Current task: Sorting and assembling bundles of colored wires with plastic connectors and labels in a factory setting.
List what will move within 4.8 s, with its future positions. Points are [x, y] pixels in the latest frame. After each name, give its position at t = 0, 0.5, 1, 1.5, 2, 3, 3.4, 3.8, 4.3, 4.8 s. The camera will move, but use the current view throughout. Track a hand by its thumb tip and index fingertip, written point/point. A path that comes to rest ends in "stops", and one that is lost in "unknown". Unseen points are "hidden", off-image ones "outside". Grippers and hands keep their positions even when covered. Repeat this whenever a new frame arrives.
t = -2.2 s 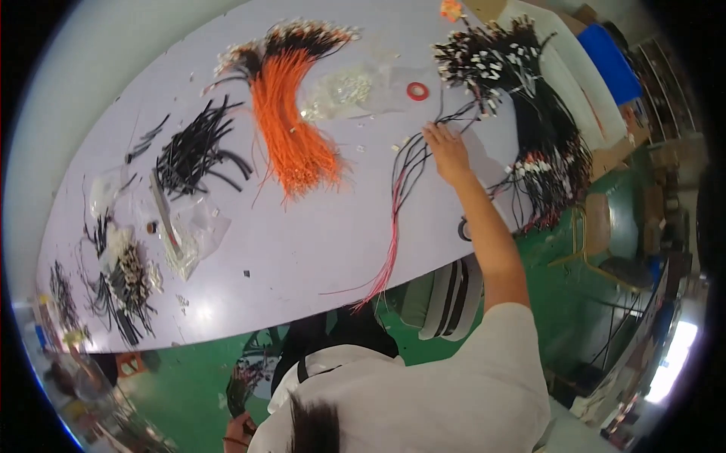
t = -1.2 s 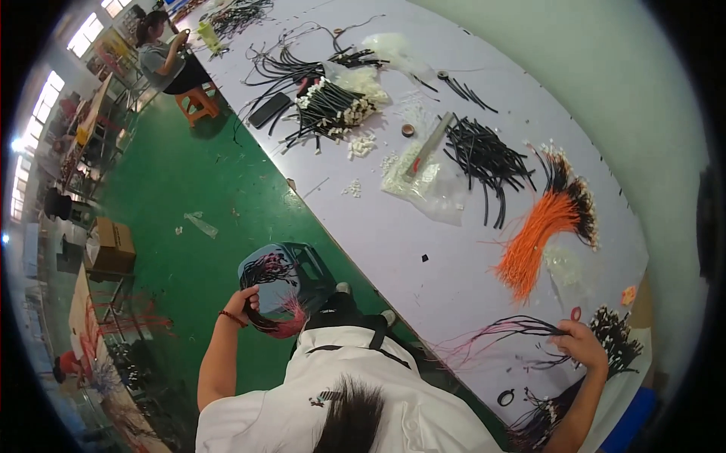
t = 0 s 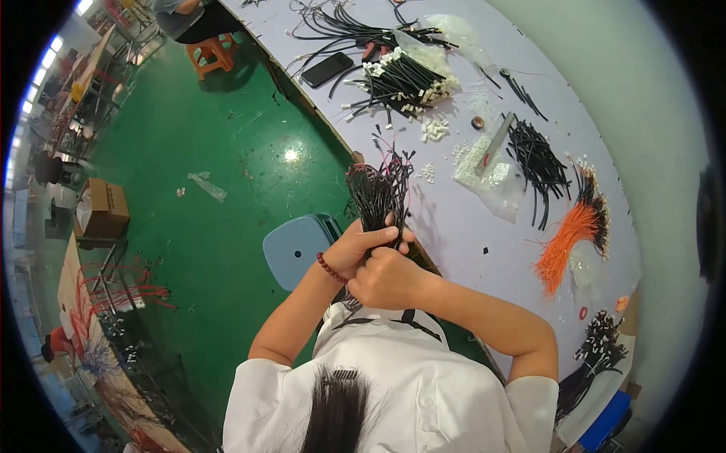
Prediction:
large bundle of black and pink wires: [378, 226] [365, 216] [363, 275] [430, 272] [450, 279] [541, 236] [529, 226] [538, 219] [535, 232] [544, 226]
left hand: [392, 228]/[392, 223] [370, 245]/[371, 237] [362, 302]/[364, 286] [298, 272]/[343, 275] [413, 141]/[423, 134] [565, 194]/[565, 194] [549, 182]/[554, 175] [560, 175]/[565, 165] [553, 182]/[560, 170] [574, 222]/[566, 191]
right hand: [369, 285]/[376, 285] [369, 282]/[347, 270] [378, 290]/[357, 249] [424, 296]/[426, 262] [452, 332]/[462, 302] [510, 280]/[510, 279] [499, 271]/[502, 272] [502, 269]/[507, 270] [502, 277]/[504, 276] [571, 284]/[582, 273]

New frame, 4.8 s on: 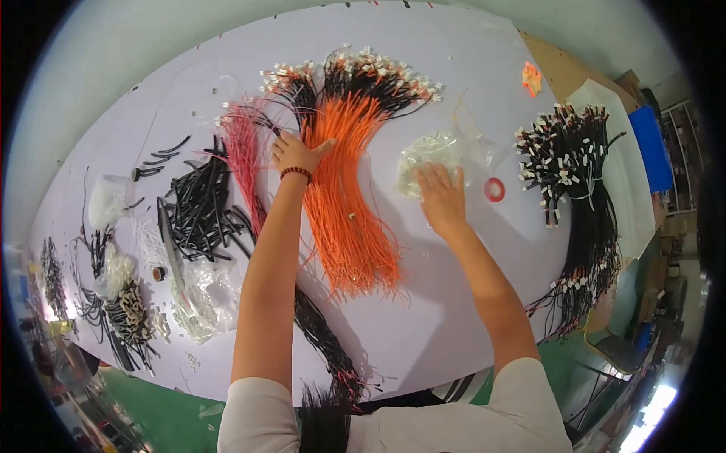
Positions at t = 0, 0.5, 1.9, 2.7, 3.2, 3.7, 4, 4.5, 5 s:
large bundle of black and pink wires: [284, 272] [284, 272] [284, 272] [284, 272] [284, 272] [284, 272] [286, 259] [274, 255] [274, 255]
bundle of orange and black wires with white connectors: [335, 164] [340, 151] [363, 161] [476, 182] [556, 252] [517, 277] [517, 282] [514, 249] [552, 328]
clear bag of white connectors: [437, 164] [474, 167] [474, 184] stops
left hand: [336, 145]/[288, 138] [331, 141]/[308, 120] [276, 165]/[270, 148] [257, 157]/[256, 146] [269, 163]/[272, 152] [281, 179]/[278, 139] [276, 163]/[278, 154] [236, 170]/[216, 161] [277, 202]/[291, 211]
right hand: [428, 197]/[421, 170] [467, 213]/[463, 185] [358, 124]/[366, 133] [468, 121]/[472, 136] [563, 191]/[572, 224] [509, 234]/[510, 251] [500, 255]/[498, 263] [508, 215]/[513, 238] [573, 283]/[564, 325]

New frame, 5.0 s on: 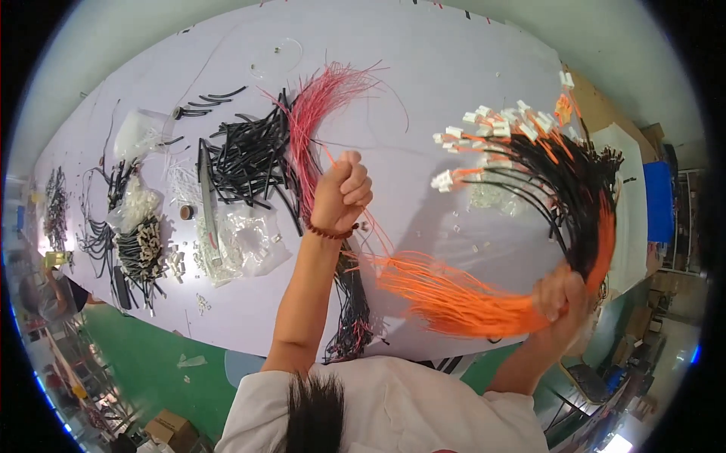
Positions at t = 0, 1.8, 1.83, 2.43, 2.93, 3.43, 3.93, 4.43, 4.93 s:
bundle of orange and black wires with white connectors: [556, 297] [552, 214] [564, 191] [398, 216] [405, 219] stops
clear bag of white connectors: [497, 193] [497, 193] [497, 193] [497, 193] [497, 193] [497, 182] [480, 205] [487, 205] [487, 205]
yellow wire with white labels: hidden hidden hidden [520, 150] [520, 150] [520, 150] [520, 150] [509, 133] [521, 204]
left hand: [351, 164]/[363, 173] [417, 382]/[484, 71] [419, 394]/[464, 7] [388, 273]/[413, 258] [402, 276]/[428, 271] [407, 267]/[433, 256] [423, 240]/[427, 225] [419, 245]/[427, 234] [435, 270]/[437, 254]
right hand: [573, 267]/[563, 298] [510, 286]/[521, 217] [521, 260]/[525, 189] [386, 238]/[385, 232] [419, 233]/[425, 208] [510, 153]/[512, 147] [497, 184]/[496, 177] [511, 145]/[513, 147] [515, 200]/[510, 200]

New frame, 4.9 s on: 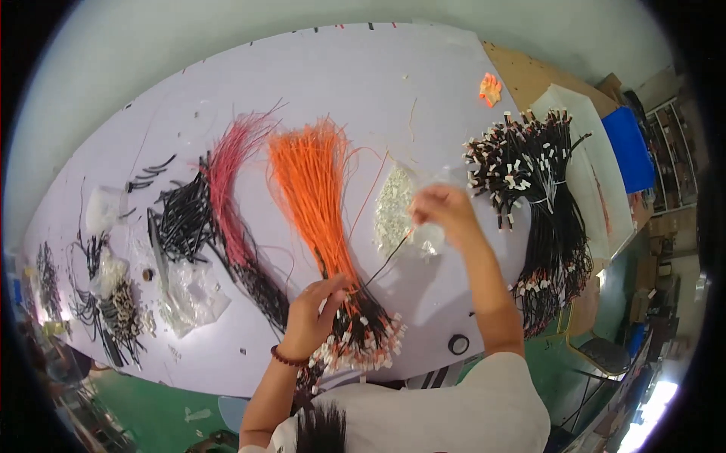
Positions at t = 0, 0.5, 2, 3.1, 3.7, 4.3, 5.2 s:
yellow wire with white labels: [417, 204] [234, 380] outside [336, 337] [323, 298] [348, 298] [232, 416]
yellow wire with white labels: hidden hidden hidden hidden [396, 143] [455, 109] [339, 396]
left hand: [340, 293]/[341, 277] [295, 381]/[305, 372] [276, 422]/[315, 407] [334, 339]/[338, 318] [295, 269]/[299, 266] [311, 277]/[317, 270] [315, 406]/[313, 405]
right hand: [419, 200]/[415, 201] [324, 375]/[319, 362] [335, 411]/[328, 424] [354, 334]/[345, 334] [423, 162]/[425, 154] [451, 139]/[451, 137] [328, 416]/[326, 411]

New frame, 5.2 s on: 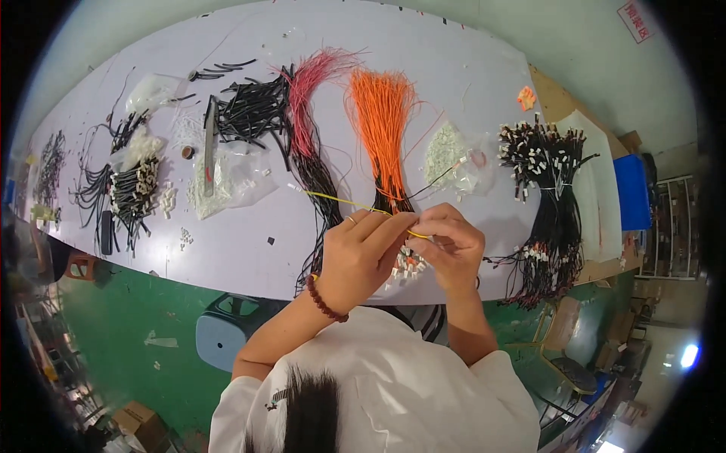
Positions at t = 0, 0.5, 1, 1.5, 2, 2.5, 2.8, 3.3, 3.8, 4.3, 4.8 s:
yellow wire with white labels: [340, 200] [322, 253] [306, 279] [318, 305] [339, 298] [339, 305] [363, 340] [387, 291] [408, 310] [414, 323] [429, 330]
yellow wire with white labels: [417, 234] [408, 267] [386, 307] [402, 320] [408, 334] [411, 339] [410, 343] [432, 318] hidden hidden hidden
left hand: [400, 233]/[411, 217] [353, 268]/[355, 256] [319, 291]/[303, 247] [334, 311]/[319, 290] [333, 330]/[321, 337] [335, 345]/[328, 354] [341, 362]/[320, 357] [342, 349]/[300, 322] [341, 355]/[297, 307] [334, 359]/[289, 286] [323, 354]/[298, 265]
right hand: [410, 245]/[417, 230] [460, 291]/[458, 274] [470, 316]/[471, 305] [495, 340]/[499, 324] [501, 347]/[505, 333] [505, 326]/[507, 311] [483, 316]/[484, 300] [484, 333]/[488, 317] [373, 355]/[378, 360] [341, 345]/[340, 347] [342, 344]/[344, 348]

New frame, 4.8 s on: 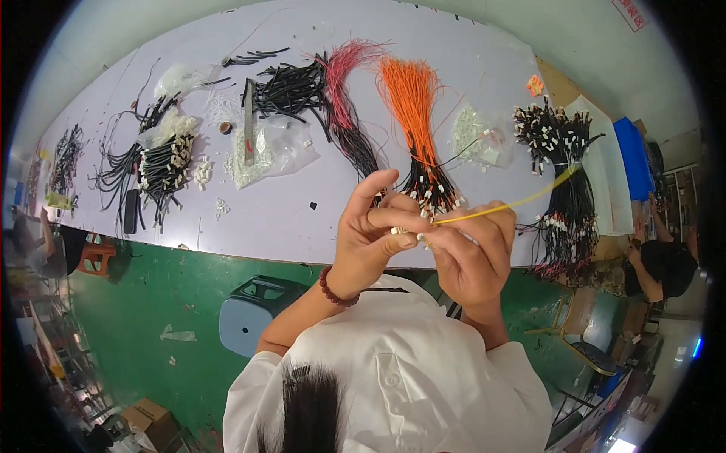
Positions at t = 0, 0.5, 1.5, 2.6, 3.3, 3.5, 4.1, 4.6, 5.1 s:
yellow wire with white labels: [505, 206] [506, 213] [489, 247] hidden [488, 132] [484, 136] [496, 139] [498, 146] [496, 134]
short yellow wire: hidden hidden hidden hidden [497, 75] [497, 75] [472, 94] [477, 77] [496, 91]
left hand: [411, 249]/[387, 166] [416, 257]/[398, 189] [406, 243]/[384, 196] [449, 209]/[452, 205] [458, 114]/[462, 118] [462, 112]/[466, 117] [488, 129]/[488, 136] [490, 137]/[490, 142] [487, 124]/[488, 129]
right hand: [430, 236]/[437, 230] [439, 244]/[444, 242] [435, 233]/[440, 225] [456, 217]/[446, 210] [513, 137]/[507, 138] [513, 100]/[509, 101] [475, 84]/[478, 85] [482, 84]/[483, 81] [498, 96]/[495, 97]

